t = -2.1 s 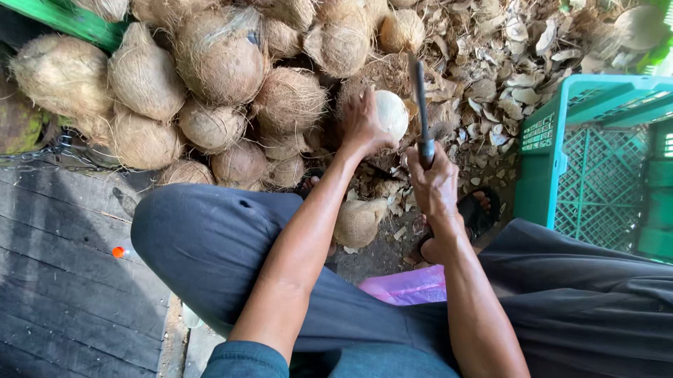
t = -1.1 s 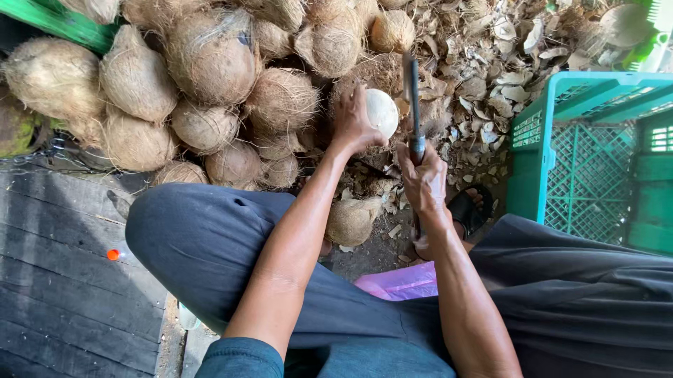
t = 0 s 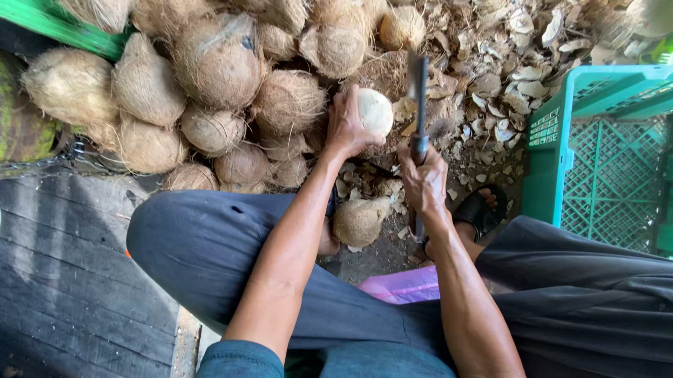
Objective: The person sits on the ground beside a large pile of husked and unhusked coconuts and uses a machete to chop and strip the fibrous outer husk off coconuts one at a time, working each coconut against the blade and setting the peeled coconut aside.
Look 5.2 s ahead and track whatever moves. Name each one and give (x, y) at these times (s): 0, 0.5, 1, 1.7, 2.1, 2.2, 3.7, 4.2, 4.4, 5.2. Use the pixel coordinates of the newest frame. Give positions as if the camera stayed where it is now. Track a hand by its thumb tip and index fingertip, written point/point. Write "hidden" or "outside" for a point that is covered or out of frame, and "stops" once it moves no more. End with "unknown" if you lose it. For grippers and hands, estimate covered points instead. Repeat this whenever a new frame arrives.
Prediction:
machete: (420, 136) (435, 127) (407, 147) (431, 135) (421, 155) (420, 128) (479, 104) (502, 106) (537, 91) (520, 98)
white peeled coconut: (369, 113) (371, 113) (371, 111) (367, 110) (468, 98) (514, 107) (573, 205) stops
brown fibrous coconut: (359, 222) (359, 222) (359, 222) (359, 222) (359, 222) (359, 222) (367, 220) (377, 208) (389, 137) (385, 105)
left hand: (380, 144)/(359, 88) (390, 139)/(355, 79) (380, 146)/(360, 79) (378, 141)/(354, 80) (469, 143)/(458, 61) (504, 152)/(506, 65) (353, 252)/(377, 198) (371, 238)/(384, 174) (369, 178)/(390, 106) (374, 70)/(367, 85)
right hand: (401, 147)/(411, 165) (415, 139)/(423, 157) (404, 152)/(408, 162) (412, 146)/(422, 160) (404, 150)/(409, 163) (403, 150)/(408, 163) (453, 121)/(452, 131) (474, 125)/(479, 133) (497, 108)/(504, 116) (478, 125)/(483, 128)

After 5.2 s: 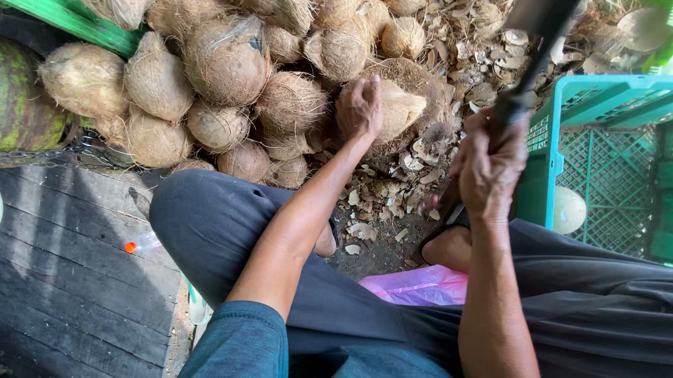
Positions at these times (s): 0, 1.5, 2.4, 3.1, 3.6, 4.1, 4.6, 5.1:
machete: (512, 103) (510, 116) (462, 113) (422, 143) (405, 157) (420, 149) (421, 144) (426, 100)
brown fibrous coconut: (385, 111) (384, 121) (372, 123) (374, 122) (359, 127) (370, 119) stops
left hand: (374, 78)/(368, 92) (370, 93)/(367, 95) (389, 109)/(359, 91) (379, 96)/(353, 98) (354, 117)/(346, 104) (387, 114)/(361, 92) (372, 96)/(357, 92) (392, 150)/(369, 84)
right hand: (472, 128)/(478, 131) (450, 134)/(446, 153) (427, 134)/(431, 151) (406, 158)/(413, 172) (390, 177)/(400, 187) (403, 167)/(409, 176) (409, 164)/(414, 176) (401, 117)/(422, 118)

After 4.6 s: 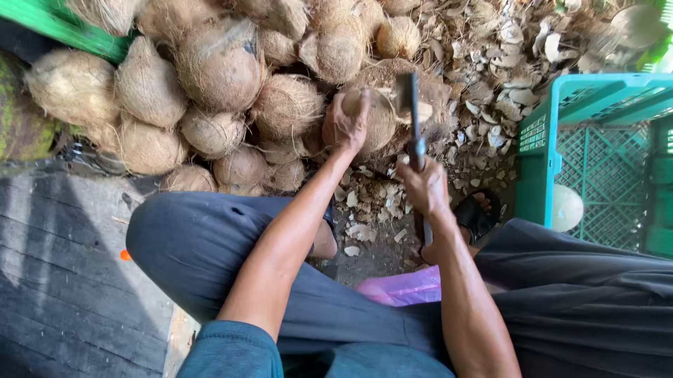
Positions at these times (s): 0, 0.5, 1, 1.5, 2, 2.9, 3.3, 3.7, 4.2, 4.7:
machete: (417, 144) (422, 100) (450, 92) (609, 105) (543, 119) (439, 141) (424, 146) (414, 145) (410, 140) (425, 150)
left hand: (368, 96)/(352, 92) (389, 150)/(364, 84) (389, 145)/(368, 84) (383, 113)/(338, 79) (393, 111)/(360, 76) (364, 81)/(360, 97) (359, 76)/(354, 93) (360, 72)/(356, 91) (358, 73)/(354, 84) (358, 93)/(357, 102)
right hand: (406, 164)/(411, 176) (397, 117)/(418, 118) (419, 111)/(441, 103) (635, 18)/(669, 17) outside (424, 163)/(425, 153) (407, 162)/(414, 175) (395, 157)/(401, 170) (395, 155)/(405, 160) (406, 159)/(415, 167)

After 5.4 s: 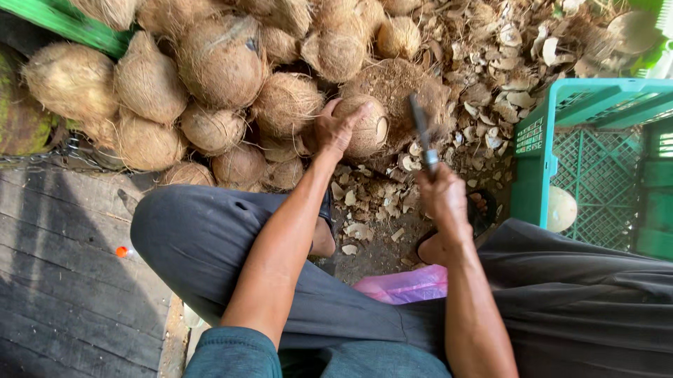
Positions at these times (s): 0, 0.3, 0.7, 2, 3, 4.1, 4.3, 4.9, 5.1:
machete: (429, 155) (495, 132) (468, 125) (425, 141) (440, 137) (417, 149) (415, 144) (465, 131) (406, 151)
brown fibrous coconut: (359, 125) (371, 121) (368, 120) (366, 119) (371, 121) (370, 121) stops
left hand: (366, 103)/(342, 96) (373, 90)/(360, 109) (359, 81)/(355, 107) (355, 84)/(358, 107) (361, 81)/(364, 99) (359, 84)/(361, 102) (366, 91)/(358, 99) (361, 71)/(363, 94) (359, 80)/(362, 101)
right hand: (422, 170)/(427, 179) (467, 147)/(465, 160) (430, 149)/(428, 162) (396, 154)/(400, 170) (420, 153)/(422, 158) (404, 164)/(409, 173) (400, 164)/(408, 177) (429, 151)/(429, 171) (391, 163)/(395, 174)

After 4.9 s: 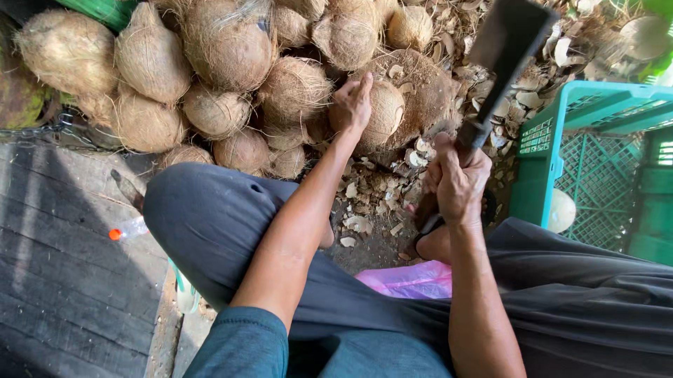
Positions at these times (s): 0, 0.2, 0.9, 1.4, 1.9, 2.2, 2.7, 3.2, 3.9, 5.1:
machete: (475, 128) (412, 145) (434, 143) (417, 144) (466, 118) (418, 145) (432, 137) (415, 140) (422, 143) (453, 133)
left hand: (370, 62)/(371, 85) (368, 70)/(368, 93) (367, 67)/(369, 92) (367, 77)/(369, 97) (370, 67)/(370, 88) (366, 75)/(367, 91) (367, 68)/(365, 90) (372, 70)/(368, 92) (402, 100)/(383, 83) (366, 69)/(368, 90)
right hand: (437, 147)/(436, 166) (396, 157)/(400, 168) (403, 151)/(408, 165) (406, 159)/(415, 168) (441, 140)/(439, 145) (400, 162)/(406, 173) (404, 150)/(407, 165) (405, 145)/(409, 156) (401, 155)/(405, 165) (426, 142)/(425, 157)

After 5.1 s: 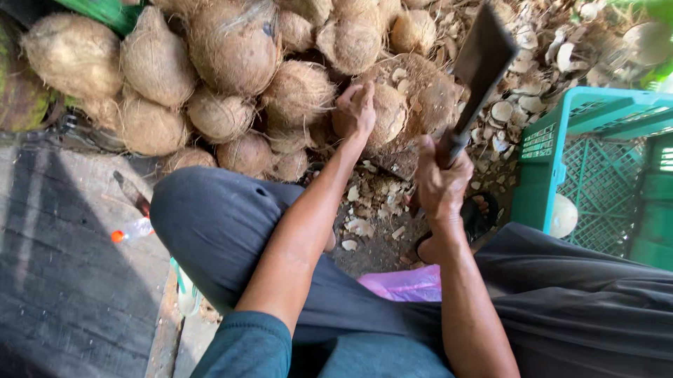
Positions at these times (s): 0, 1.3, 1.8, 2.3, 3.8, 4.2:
machete: (455, 139) (423, 153) (421, 154) (443, 150) (424, 157) (407, 154)
left hand: (368, 74)/(370, 94) (381, 89)/(371, 97) (399, 107)/(352, 83) (367, 98)/(350, 80) (376, 85)/(373, 93) (380, 89)/(368, 94)
right hand: (428, 147)/(427, 163) (405, 168)/(408, 184) (414, 168)/(421, 175) (440, 161)/(443, 173) (403, 155)/(403, 169) (391, 164)/(399, 179)

